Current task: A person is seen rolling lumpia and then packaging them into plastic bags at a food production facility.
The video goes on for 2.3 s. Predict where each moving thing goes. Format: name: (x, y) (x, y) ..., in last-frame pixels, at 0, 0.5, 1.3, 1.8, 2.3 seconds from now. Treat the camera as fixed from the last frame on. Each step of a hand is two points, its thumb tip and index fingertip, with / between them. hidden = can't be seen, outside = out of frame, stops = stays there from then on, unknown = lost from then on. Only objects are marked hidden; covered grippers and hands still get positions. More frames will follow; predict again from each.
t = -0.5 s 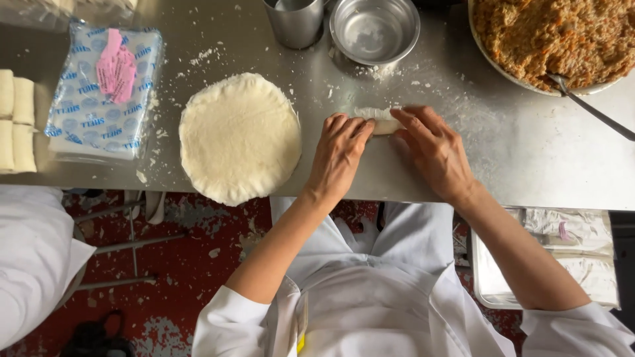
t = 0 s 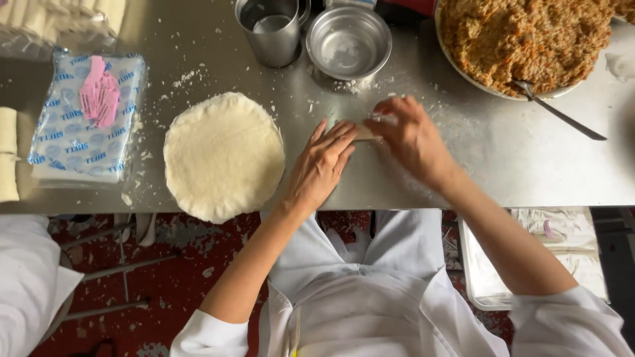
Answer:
rolled lumpia: (365, 132) (361, 121) (376, 202) (480, 160) hidden
left hand: (353, 151)/(360, 129) (351, 131)/(352, 120) (372, 218)/(364, 179) (372, 217)/(391, 208) (186, 215)/(170, 188)
right hand: (370, 137)/(365, 126) (362, 131)/(367, 115) (379, 202)/(388, 177) (473, 179)/(482, 170) (394, 175)/(400, 164)

